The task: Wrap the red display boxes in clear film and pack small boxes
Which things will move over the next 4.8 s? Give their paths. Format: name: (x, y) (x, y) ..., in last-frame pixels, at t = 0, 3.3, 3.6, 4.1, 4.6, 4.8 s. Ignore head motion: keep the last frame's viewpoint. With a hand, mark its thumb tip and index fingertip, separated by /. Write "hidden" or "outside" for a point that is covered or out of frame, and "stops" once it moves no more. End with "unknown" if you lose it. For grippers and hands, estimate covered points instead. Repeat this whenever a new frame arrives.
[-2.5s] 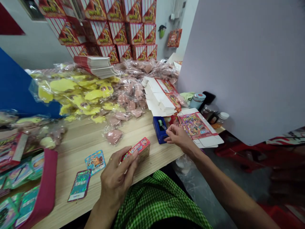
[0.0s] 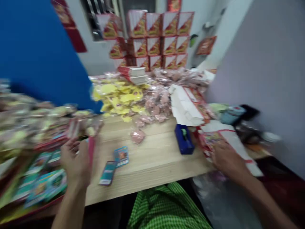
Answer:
small red printed box: (72, 132) (60, 133) stops
small red printed box: hidden (151, 163) (158, 158) stops
left hand: (87, 139)/(82, 138) (136, 169)/(137, 158) (151, 164)/(157, 156) (151, 164)/(157, 157) (152, 165)/(154, 162) (153, 164)/(156, 157)

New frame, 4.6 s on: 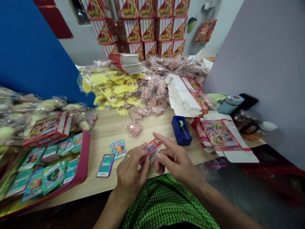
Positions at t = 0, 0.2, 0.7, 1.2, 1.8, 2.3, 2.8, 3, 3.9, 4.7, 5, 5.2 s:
small red printed box: (151, 149) (152, 149) (151, 147) (148, 149) (156, 155) (154, 177) (144, 154) (144, 154) (144, 154) (144, 154) (146, 148) (146, 147)
bagged pink plush toy: (135, 129) (135, 129) (135, 129) (135, 129) (135, 129) (134, 128) (149, 133) (147, 132) hidden (100, 125) stops
left hand: (147, 157)/(149, 154) (148, 156)/(150, 149) (154, 147)/(151, 147) (140, 137)/(136, 132) (161, 172)/(156, 151) (158, 166)/(150, 155) (136, 130)/(144, 131) (141, 133)/(138, 128) (140, 138)/(139, 139) (125, 132)/(125, 129) (139, 142)/(137, 137) (144, 149)/(138, 136)
right hand: (154, 155)/(151, 133) (151, 152)/(150, 133) (154, 153)/(159, 131) (163, 149)/(164, 130) (161, 141)/(155, 139) (137, 129)/(137, 126) (170, 145)/(151, 139) (170, 139)/(165, 121) (147, 108)/(149, 105) (150, 99)/(153, 97) (153, 95)/(156, 92) (154, 91)/(158, 89)

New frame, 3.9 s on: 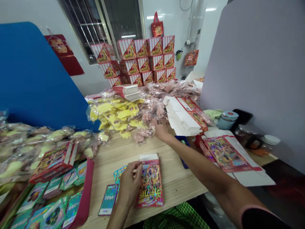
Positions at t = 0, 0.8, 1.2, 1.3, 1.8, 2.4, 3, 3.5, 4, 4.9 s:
small red printed box: (150, 182) (150, 182) (151, 174) (151, 171) (153, 174) (162, 204) outside outside (158, 201) (158, 201)
bagged pink plush toy: hidden hidden hidden hidden (155, 121) (153, 153) (158, 195) hidden hidden hidden
green-backed trading card: (109, 199) (109, 199) (109, 199) (109, 199) (109, 199) (109, 199) (109, 199) (109, 199) (109, 192) (100, 193)
left hand: (144, 165)/(143, 165) (130, 158)/(128, 154) (143, 167)/(141, 161) (149, 175)/(142, 160) (152, 172)/(145, 169) (155, 189)/(146, 193) (160, 221)/(146, 193) (154, 208)/(146, 185) (113, 195)/(108, 188) (93, 188)/(98, 188)
right hand: (149, 130)/(151, 127) (151, 121)/(154, 118) (153, 117)/(156, 114) (154, 113)/(158, 110) (152, 117)/(156, 115) (156, 139)/(161, 137) (164, 186)/(161, 183) (163, 192)/(162, 195) (126, 190)/(121, 180) (130, 186)/(126, 184)

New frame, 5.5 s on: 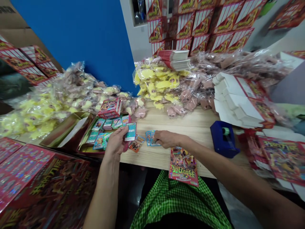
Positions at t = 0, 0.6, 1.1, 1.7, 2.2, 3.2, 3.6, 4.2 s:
small red printed box: (183, 163) (183, 160) (181, 143) (183, 139) (183, 140) (188, 142) (193, 140) (195, 139)
green-backed trading card: (130, 132) (185, 127) (197, 118) hidden hidden hidden hidden hidden
left hand: (132, 126)/(128, 131) (182, 145)/(175, 137) (175, 134)/(173, 137) (173, 136)/(168, 127) (172, 136)/(174, 132) (178, 144)/(185, 140) (187, 142)/(196, 138) (191, 144)/(197, 141)
right hand: (160, 142)/(157, 144) (191, 122)/(184, 121) (209, 118)/(202, 117) (205, 139)/(199, 131) (201, 138)/(195, 133) (212, 142)/(204, 141) (232, 144)/(230, 146) (240, 160)/(240, 165)

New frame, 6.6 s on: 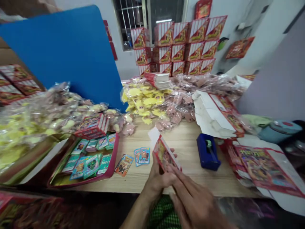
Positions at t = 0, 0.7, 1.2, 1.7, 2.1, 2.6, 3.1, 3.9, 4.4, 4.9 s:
small red printed box: (164, 155) (172, 168) (181, 191) (181, 217) (180, 219) (177, 221) (176, 222) (179, 158) stops
left hand: (178, 187)/(173, 153) (172, 163)/(169, 157) (169, 171)/(160, 158) (166, 180)/(165, 174) (170, 184)/(167, 174) (172, 191)/(173, 188) (174, 201)/(177, 194) (175, 162)/(180, 159) (176, 164)/(181, 161) (175, 163)/(178, 162)

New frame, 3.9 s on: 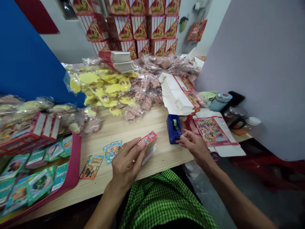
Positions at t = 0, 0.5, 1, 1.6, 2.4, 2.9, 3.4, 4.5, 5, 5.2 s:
small red printed box: (147, 144) (147, 145) (147, 143) (147, 144) (140, 147) (147, 168) (147, 168) (144, 151) (144, 163) (143, 164)
orange trading card with green back: (91, 167) (91, 167) (91, 167) (91, 167) (91, 167) (93, 162) (94, 157) (90, 165) stops
bagged pink plush toy: hidden hidden hidden hidden hidden hidden hidden (136, 111) (143, 104) (141, 101)
left hand: (141, 150)/(145, 145) (142, 152)/(145, 147) (141, 151)/(142, 149) (142, 152)/(143, 145) (122, 145)/(120, 145) (94, 167)/(93, 163) (88, 156)/(94, 155) (152, 158)/(131, 137) (148, 158)/(136, 143) (146, 156)/(132, 141)
right hand: (177, 135)/(182, 141) (166, 152)/(159, 150) (153, 148)/(151, 151) (146, 148)/(146, 128) (166, 143)/(162, 141) (123, 158)/(117, 150) unknown

